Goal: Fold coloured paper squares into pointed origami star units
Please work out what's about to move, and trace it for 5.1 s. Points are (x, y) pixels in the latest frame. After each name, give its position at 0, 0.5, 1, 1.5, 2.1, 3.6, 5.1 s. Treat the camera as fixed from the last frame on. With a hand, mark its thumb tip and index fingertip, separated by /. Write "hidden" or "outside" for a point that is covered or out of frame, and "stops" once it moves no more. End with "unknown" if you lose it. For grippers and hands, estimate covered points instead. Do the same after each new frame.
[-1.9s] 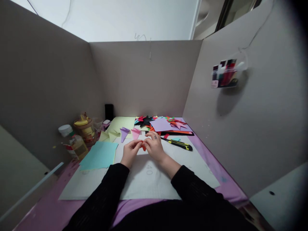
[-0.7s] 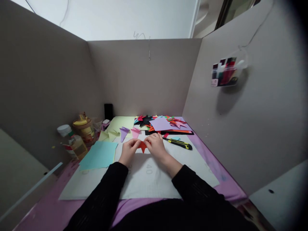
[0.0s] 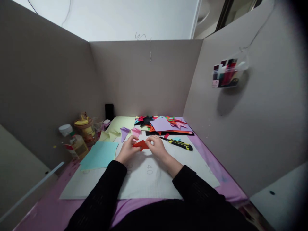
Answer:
orange folded origami paper: (141, 145) (144, 141) (142, 145) (133, 140) (142, 151) (139, 149) (139, 141)
left hand: (140, 148)/(139, 141) (140, 144)/(135, 138) (142, 142)/(137, 137) (133, 138)/(132, 136) (143, 146)/(139, 140) (141, 143)/(138, 138) (143, 146)/(130, 132)
right hand: (147, 141)/(146, 144) (150, 136)/(151, 139) (145, 141)/(146, 145) (142, 148)/(144, 151) (145, 143)/(147, 146) (146, 144)/(144, 143) (146, 143)/(147, 146)

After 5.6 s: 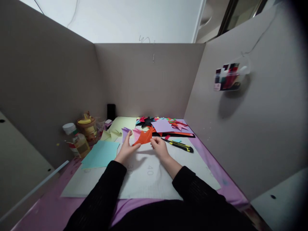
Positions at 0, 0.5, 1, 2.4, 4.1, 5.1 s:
orange folded origami paper: (145, 137) (142, 135) (140, 137) (143, 136) (119, 123) (120, 122)
left hand: (139, 143)/(131, 131) (147, 141)/(148, 141) (144, 140)/(145, 142) (142, 140)/(145, 146) (126, 139)/(130, 139) (114, 162)/(108, 151)
right hand: (151, 138)/(152, 142) (147, 142)/(149, 143) (144, 145)/(147, 147) (148, 140)/(149, 145) (123, 119)/(125, 119) (116, 145)/(114, 141)

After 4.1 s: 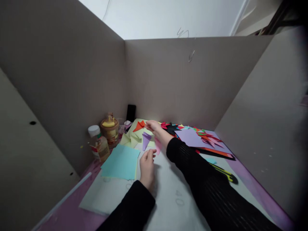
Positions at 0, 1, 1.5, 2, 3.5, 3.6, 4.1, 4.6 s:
light blue paper square: (121, 162) (122, 162) (132, 153) (171, 155) (178, 158) stops
left hand: (153, 151)/(156, 151) (134, 173)/(127, 158) (127, 161)/(121, 150) unknown
right hand: (146, 123)/(148, 124) (137, 153)/(135, 147) (147, 149)/(145, 146) (184, 157)/(182, 151) (191, 155)/(191, 158) (191, 154)/(191, 158) (192, 154)/(195, 154) (192, 155)/(194, 153)

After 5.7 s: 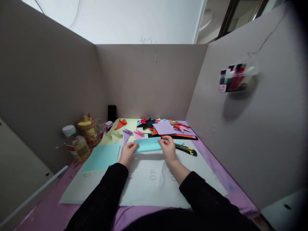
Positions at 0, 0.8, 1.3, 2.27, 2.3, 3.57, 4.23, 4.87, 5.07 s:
light blue paper square: (148, 144) (146, 147) (143, 154) (138, 156) (138, 156) (145, 155) (143, 155) (143, 152) (143, 148)
left hand: (139, 143)/(138, 146) (137, 144)/(135, 147) (133, 153)/(129, 157) (138, 149)/(139, 148) (138, 150)/(140, 149) (142, 162)/(143, 149) (131, 166)/(136, 146) (136, 152)/(137, 144) (135, 147)/(135, 142)
right hand: (160, 140)/(163, 138) (157, 143)/(158, 140) (153, 149)/(151, 144) (145, 161)/(142, 161) (145, 162)/(142, 162) (158, 158)/(155, 158) (161, 161)/(156, 161) (155, 148)/(156, 141) (155, 147)/(157, 141)

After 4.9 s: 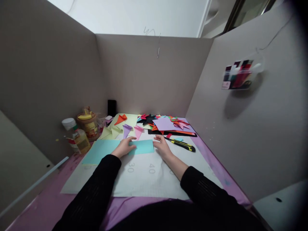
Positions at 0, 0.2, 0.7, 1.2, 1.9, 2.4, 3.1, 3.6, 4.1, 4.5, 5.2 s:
light blue paper square: (142, 147) (142, 143) (143, 141) (143, 140) (142, 144) (146, 149) (142, 142) (145, 148) (143, 148) stops
left hand: (136, 146)/(136, 139) (135, 142)/(134, 137) (135, 141)/(132, 139) (135, 140)/(131, 138) (133, 137)/(133, 138) (140, 147)/(141, 142) (135, 143)/(136, 136) (141, 161)/(143, 163) (142, 164)/(145, 166) (141, 164)/(144, 166) (143, 163)/(146, 161)
right hand: (154, 143)/(156, 136) (155, 142)/(157, 137) (155, 142)/(154, 135) (153, 145)/(155, 132) (153, 146)/(151, 146) (156, 146)/(154, 144) (148, 152)/(143, 152) (156, 155)/(152, 158) (152, 152)/(152, 153) (148, 148)/(149, 149) (148, 148)/(148, 149)

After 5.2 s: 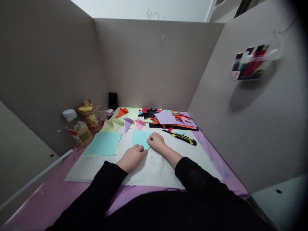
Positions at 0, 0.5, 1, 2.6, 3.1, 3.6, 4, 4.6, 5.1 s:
right hand: (149, 140)/(149, 142) (149, 140)/(149, 142) (148, 140)/(149, 142) (148, 139)/(148, 141) (148, 139)/(148, 141) (154, 145)/(148, 147) (150, 153)/(145, 155) (161, 144)/(158, 144) (151, 150)/(145, 149)

